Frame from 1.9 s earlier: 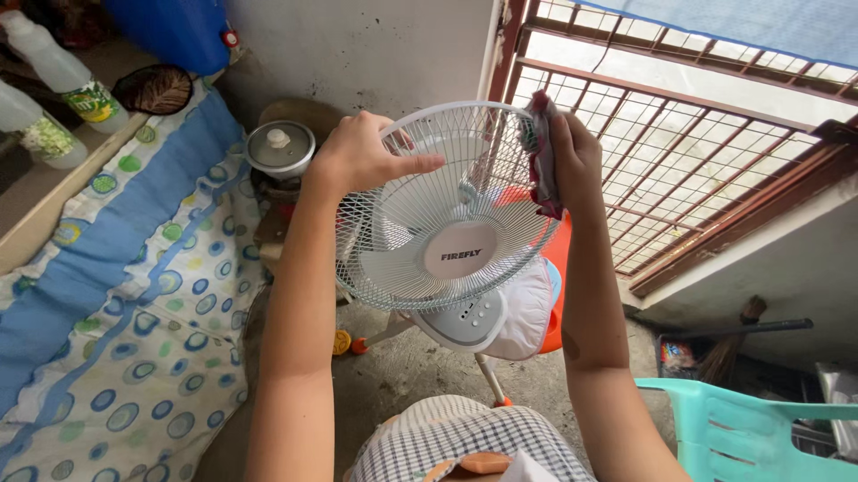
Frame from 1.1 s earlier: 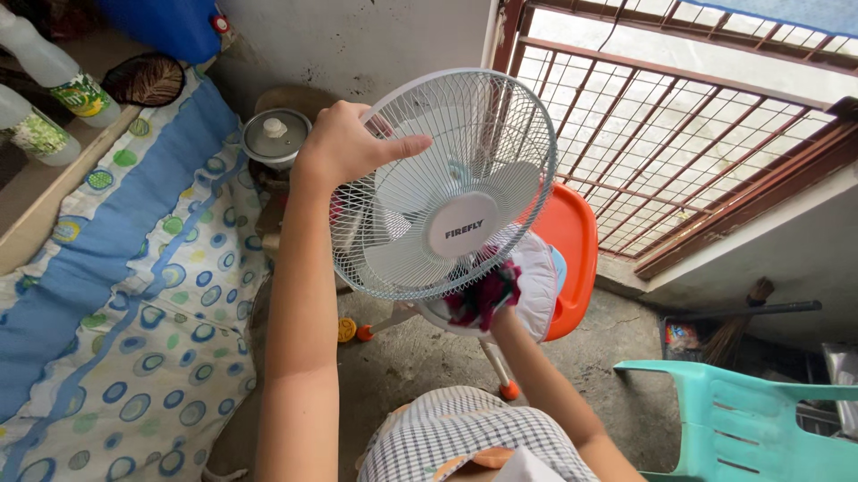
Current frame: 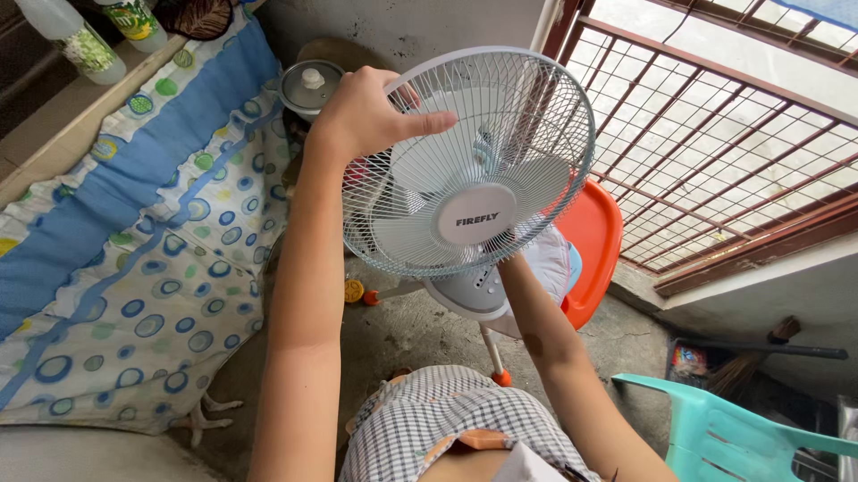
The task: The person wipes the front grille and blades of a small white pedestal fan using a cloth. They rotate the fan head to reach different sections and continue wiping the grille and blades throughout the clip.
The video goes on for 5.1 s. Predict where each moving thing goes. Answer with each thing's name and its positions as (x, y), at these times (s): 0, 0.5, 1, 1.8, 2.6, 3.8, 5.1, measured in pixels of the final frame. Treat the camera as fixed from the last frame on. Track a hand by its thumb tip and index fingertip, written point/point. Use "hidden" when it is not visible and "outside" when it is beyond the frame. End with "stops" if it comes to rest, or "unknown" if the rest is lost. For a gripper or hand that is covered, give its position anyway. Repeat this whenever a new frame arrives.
white Firefly electric fan: (476, 214) (482, 205) (484, 217) (485, 216) (484, 211) (480, 209) (479, 196)
gray and magenta cloth: hidden hidden (455, 315) (467, 300) (501, 271) (443, 305) (423, 154)
left hand: (449, 132)/(412, 113) (454, 118)/(417, 112) (464, 131)/(416, 114) (471, 130)/(424, 113) (466, 126)/(420, 112) (452, 127)/(417, 109) (438, 101)/(401, 100)
right hand: (465, 217)/(475, 192) (445, 266)/(453, 236) (473, 320)/(451, 316) (491, 303)/(478, 299) (483, 279)/(486, 271) (465, 323)/(438, 316) (422, 226)/(387, 202)

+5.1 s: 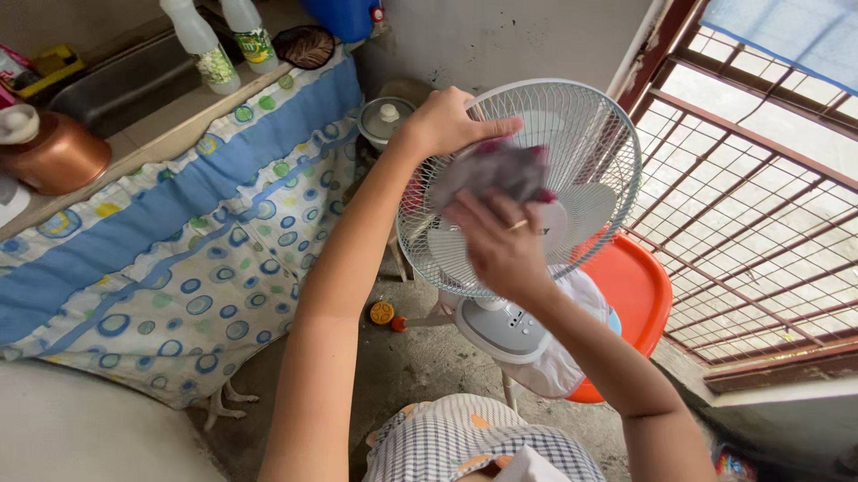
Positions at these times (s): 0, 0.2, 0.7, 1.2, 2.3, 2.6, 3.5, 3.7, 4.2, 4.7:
white Firefly electric fan: (536, 222) (526, 232) (520, 236) (521, 239) (529, 233) (528, 235) (530, 238) (537, 240) stops
gray and magenta cloth: (493, 177) (442, 192) (431, 208) (439, 282) (432, 305) (479, 276) (549, 172) (595, 116) (551, 98) (599, 98)
left hand: (516, 133)/(481, 131) (513, 138)/(476, 134) (512, 146)/(481, 138) (514, 152)/(482, 138) (520, 145)/(481, 142) (520, 147)/(479, 145) (533, 137)/(494, 138) (533, 150)/(495, 145) (536, 172)/(500, 148) (545, 169)/(501, 153)
right hand: (479, 241)/(454, 213) (429, 247)/(401, 225) (409, 265)/(386, 231) (444, 311)/(423, 298) (438, 318)/(424, 303) (464, 298)/(463, 280) (520, 187)/(530, 157) (586, 116)/(611, 85) (548, 100)/(561, 108) (601, 99)/(595, 109)

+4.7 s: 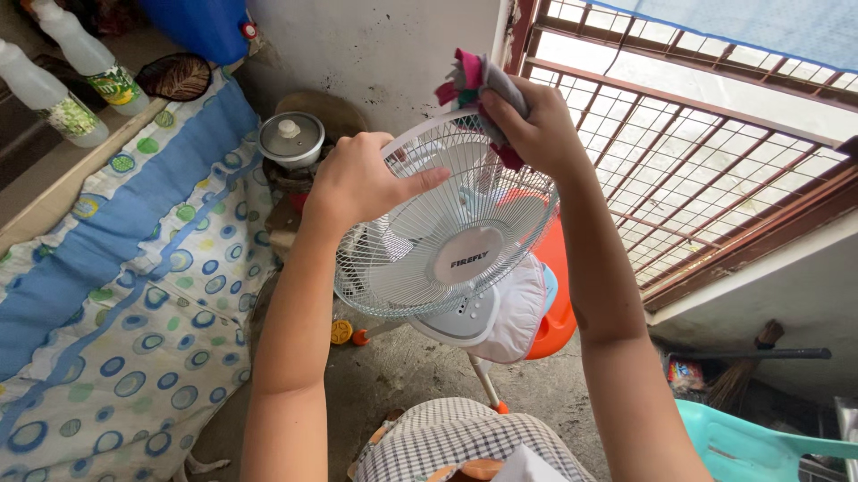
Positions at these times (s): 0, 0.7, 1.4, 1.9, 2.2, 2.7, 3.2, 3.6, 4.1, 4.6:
white Firefly electric fan: (468, 254) (461, 248) (466, 245) (467, 246) (469, 247) (471, 250) (466, 246) (471, 237) (464, 244) (457, 251)
gray and magenta cloth: (485, 96) (537, 219) (553, 205) (550, 170) (547, 192) (546, 154) (515, 254) (504, 267) (469, 273) (536, 232)
left hand: (449, 182)/(404, 172) (438, 166)/(394, 168) (436, 171)/(398, 172) (437, 173)/(398, 166) (443, 165)/(392, 175) (444, 173)/(403, 170) (437, 158)/(387, 177) (437, 156)/(385, 170) (427, 165)/(388, 172) (419, 177)/(381, 178)
right hand: (486, 98)/(485, 106) (550, 196)/(529, 201) (560, 207)/(560, 184) (557, 163)/(552, 143) (555, 193)/(554, 173) (563, 144)/(553, 123) (541, 215)/(526, 242) (526, 246)/(508, 244) (457, 294)/(461, 258) (553, 211)/(534, 200)

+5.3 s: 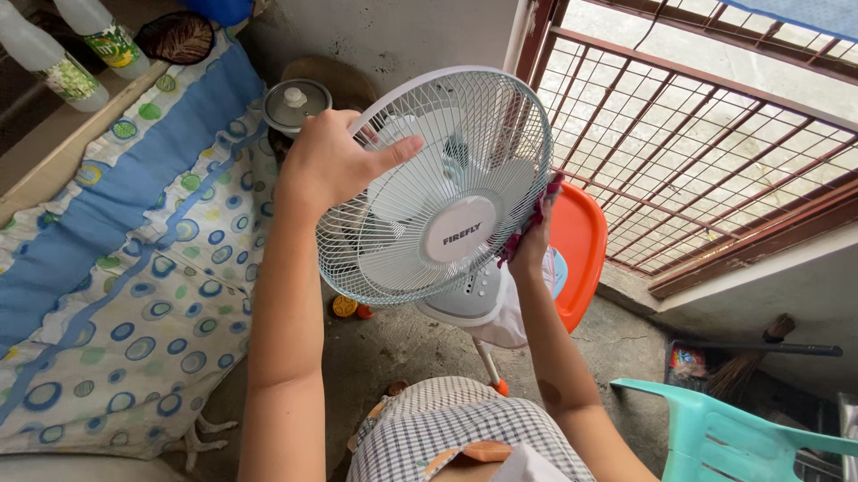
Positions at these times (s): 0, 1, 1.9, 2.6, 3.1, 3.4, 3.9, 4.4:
white Firefly electric fan: (460, 229) (469, 217) (467, 217) (471, 214) (468, 217) (470, 217) (459, 216) (460, 216)
gray and magenta cloth: (532, 217) (492, 266) (489, 269) (496, 257) (468, 286) (403, 336) (556, 246) (388, 267)
left hand: (419, 149)/(380, 153) (428, 134)/(373, 143) (418, 139)/(368, 153) (428, 137)/(376, 152) (430, 138)/(374, 151) (435, 140)/(377, 159) (417, 127)/(369, 164) (400, 99)/(361, 151)
right hand: (550, 197)/(534, 180) (509, 259)/(490, 247) (492, 255)/(480, 246) (496, 242)/(483, 231) (471, 267)/(452, 258) (414, 309)/(395, 312) (567, 260)/(551, 237) (394, 302)/(371, 264)

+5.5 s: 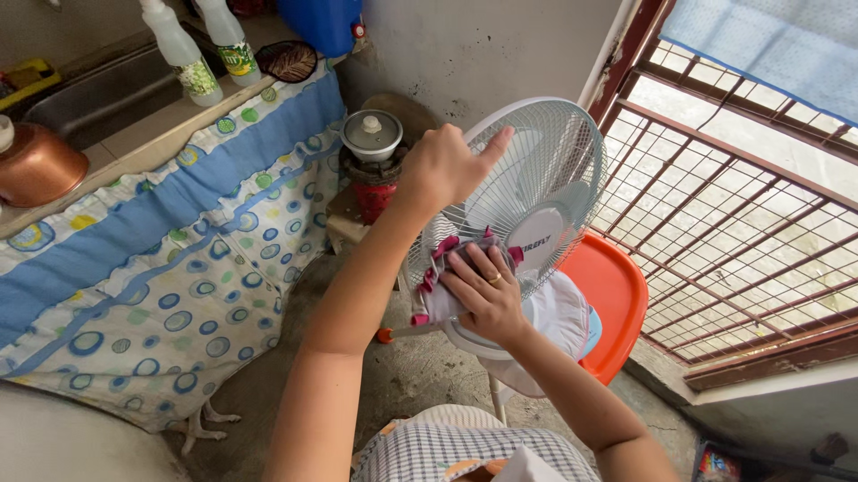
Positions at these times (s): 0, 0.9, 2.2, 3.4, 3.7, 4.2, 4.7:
white Firefly electric fan: (534, 240) (530, 244) (532, 243) (520, 247) (525, 249) stops
gray and magenta cloth: (456, 273) (428, 298) (447, 296) (476, 209) (468, 235) (510, 149) (578, 109)
left hand: (512, 136)/(467, 161) (509, 140)/(457, 169) (513, 144)/(458, 172) (465, 129)/(449, 169) (465, 131)/(449, 172) (489, 139)/(469, 169) (502, 182)/(472, 165)
right hand: (463, 297)/(446, 274) (443, 307)/(425, 285) (448, 295)/(433, 295) (482, 244)/(460, 205) (466, 248)/(453, 226) (500, 180)/(503, 149) (574, 127)/(569, 134)

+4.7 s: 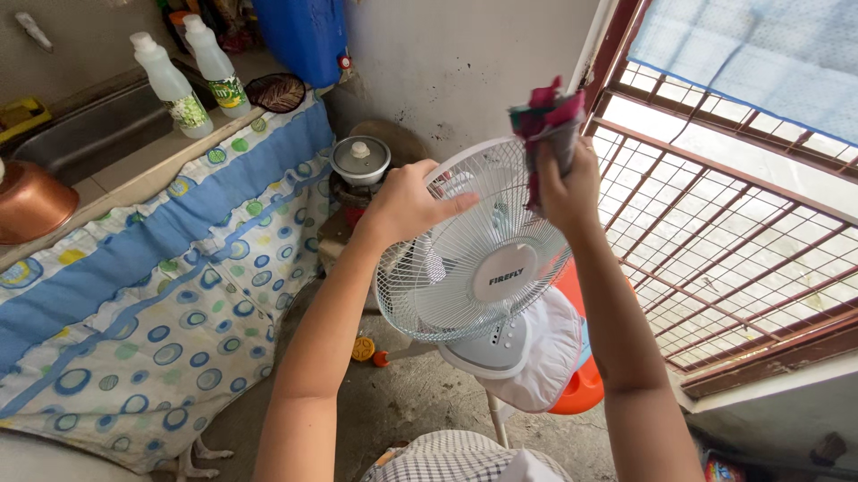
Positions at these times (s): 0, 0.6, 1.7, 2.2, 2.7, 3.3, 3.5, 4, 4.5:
gray and magenta cloth: (547, 131) (573, 126) (588, 172) (600, 170) (594, 160) (532, 221) (520, 194) (471, 136) (466, 169)
left hand: (476, 203)/(448, 187) (480, 198)/(449, 184) (473, 198)/(444, 187) (477, 199)/(450, 182) (473, 197)/(448, 181) (465, 202)/(437, 191) (456, 206)/(433, 192) (468, 217)/(422, 184) (466, 191)/(452, 151)
right hand: (545, 149)/(541, 155) (560, 141)/(555, 148) (573, 193)/(565, 194) (594, 180)/(580, 188) (584, 177)/(577, 181) (538, 186)/(518, 196) (526, 156)/(503, 169) (476, 124)/(473, 139) (470, 115)/(462, 110)

